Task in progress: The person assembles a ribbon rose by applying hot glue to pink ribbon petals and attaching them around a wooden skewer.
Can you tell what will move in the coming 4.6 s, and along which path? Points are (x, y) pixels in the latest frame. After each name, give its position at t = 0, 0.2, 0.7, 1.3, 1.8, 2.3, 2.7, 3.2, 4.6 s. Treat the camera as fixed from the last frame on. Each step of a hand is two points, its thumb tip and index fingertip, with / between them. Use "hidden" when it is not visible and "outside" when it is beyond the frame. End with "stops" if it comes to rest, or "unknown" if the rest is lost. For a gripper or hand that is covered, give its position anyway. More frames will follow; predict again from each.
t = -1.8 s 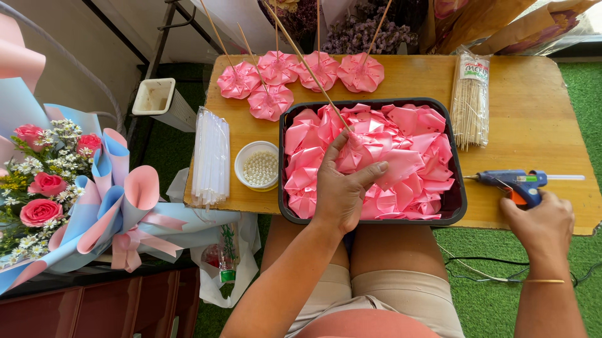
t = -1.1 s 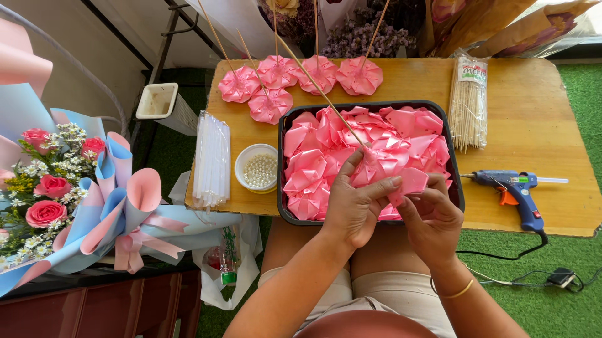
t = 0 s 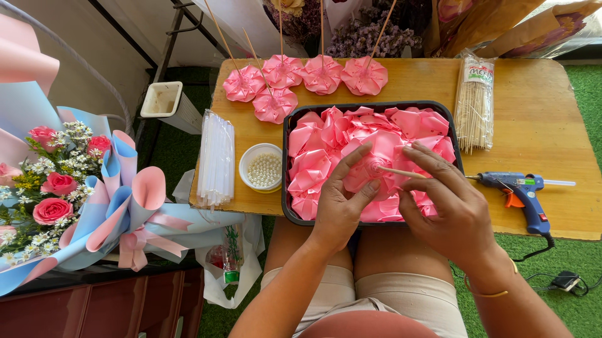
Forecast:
blue hot glue gun: (518, 190) (518, 190) (518, 190) (518, 190) (518, 190) (518, 190) (518, 190) (518, 190) (476, 187)
pink ribbon rose on a wooden skewer: (376, 166) (376, 166) (375, 166) (375, 167) (377, 168) (333, 158) (336, 157) (367, 149) (365, 149)
left hand: (380, 182)/(371, 147) (379, 182)/(371, 149) (376, 181)/(370, 149) (372, 177)/(367, 147) (374, 178)/(365, 146) (350, 181)/(322, 142) (349, 183)/(321, 143) (392, 176)/(349, 133) (388, 171)/(351, 131)
right hand: (405, 187)/(402, 185) (399, 185)/(393, 180) (396, 185)/(396, 188) (399, 187)/(400, 167) (382, 178)/(394, 151) (464, 142)/(459, 138) (430, 147)/(428, 145) (488, 175)/(497, 164) (463, 203)/(487, 204)

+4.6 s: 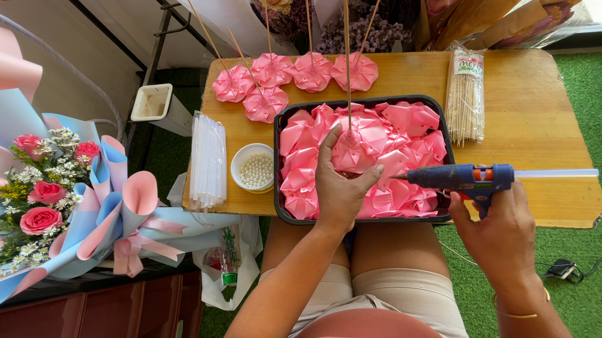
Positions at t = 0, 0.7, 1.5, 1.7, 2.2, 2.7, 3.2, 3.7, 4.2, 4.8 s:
blue hot glue gun: (468, 180) (492, 170) (513, 182) stops
pink ribbon rose on a wooden skewer: (357, 146) (359, 147) (383, 157) (381, 161) (380, 161) (373, 169) (376, 171) (374, 171) (373, 176) (366, 169)
pink ribbon petal: (390, 167) (393, 174) (420, 179) (414, 181) (428, 189) hidden hidden hidden hidden hidden
left hand: (380, 166)/(342, 128) (382, 172)/(344, 131) (403, 176)/(365, 139) (404, 178)/(365, 142) (396, 178)/(368, 147) (378, 184)/(356, 144) (379, 185)/(370, 152) (376, 183)/(368, 153) (372, 180)/(363, 152) (376, 189)/(348, 143)
right hand: (457, 196)/(481, 196) (476, 192)/(508, 195) (420, 198)/(428, 181) (405, 195)/(414, 186) (414, 201)/(423, 199) (420, 197)/(424, 194) (395, 192)/(396, 194) (395, 189)/(395, 181) (383, 188)/(387, 166) (385, 194)/(392, 143)

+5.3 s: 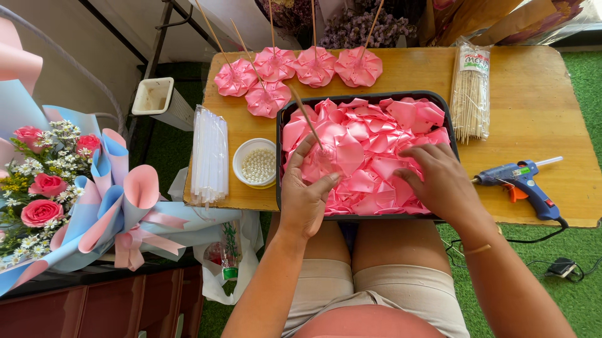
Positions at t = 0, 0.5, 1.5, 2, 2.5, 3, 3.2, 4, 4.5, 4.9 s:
blue hot glue gun: (516, 179) (516, 179) (507, 178) (471, 177) (482, 160) (526, 165) (532, 171) (521, 183) stops
pink ribbon rose on a wooden skewer: (331, 157) (363, 156) (356, 151) (360, 151) (360, 154) (356, 153) (358, 153) (385, 168) (372, 170) (375, 171)
pink ribbon petal: hidden (401, 174) (388, 177) (391, 177) (392, 182) (387, 182) (392, 181) (416, 200) (453, 190) hidden
left hand: (340, 173)/(313, 136) (387, 184)/(337, 137) (379, 175)/(340, 130) (382, 177)/(344, 132) (382, 181)/(346, 135) (379, 180)/(343, 135) (381, 180)/(346, 133) (401, 192)/(370, 149) (377, 184)/(340, 142) (384, 190)/(349, 141)
right hand: (398, 168)/(400, 154) (407, 186)/(419, 172) (480, 205)/(525, 205) (468, 197)/(493, 184) (477, 182)/(500, 184) (509, 188)/(546, 173) (518, 194)/(550, 194) (400, 213)/(406, 209) (452, 208)/(458, 200) (442, 205)/(440, 207)

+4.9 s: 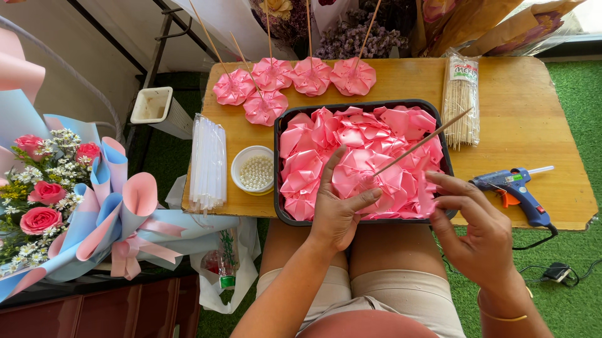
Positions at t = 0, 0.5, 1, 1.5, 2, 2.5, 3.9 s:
pink ribbon rose on a wooden skewer: (371, 176) (375, 182) (373, 182) (373, 180) (376, 179) (368, 182) (373, 294)
left hand: (379, 194)/(345, 147) (371, 183)/(351, 157) (371, 182)/(350, 157) (370, 180)/(350, 156) (356, 175)/(348, 159) (348, 176)/(341, 157) (312, 287)/(382, 276)
right hand: (435, 207)/(433, 209) (397, 207)/(399, 210) (388, 207)/(392, 209) (383, 203)/(388, 201) (380, 193)/(387, 175) (372, 199)/(381, 169) (342, 253)/(331, 247)

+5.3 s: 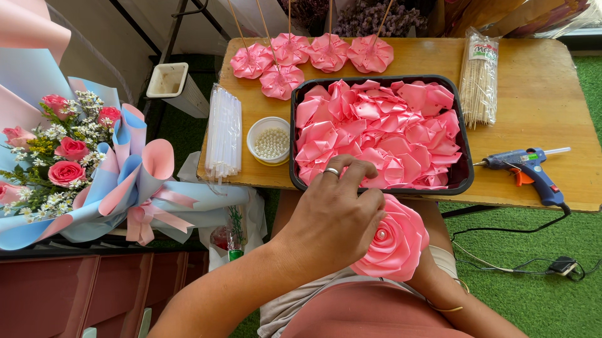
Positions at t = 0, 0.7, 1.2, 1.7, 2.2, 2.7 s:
pink ribbon rose on a wooden skewer: (386, 237) (389, 227) (455, 155) (399, 133) (409, 150) (408, 153)
left hand: (383, 208)/(370, 204) (335, 179)/(336, 204) (303, 186)/(301, 185) (400, 151)/(416, 144) (433, 111)/(439, 94) (436, 121)/(451, 106)
right hand: (361, 207)/(352, 208) (363, 202)/(355, 204) (402, 192)/(393, 196) (398, 145)/(391, 145) (381, 166)/(393, 142) (395, 162)/(403, 157)

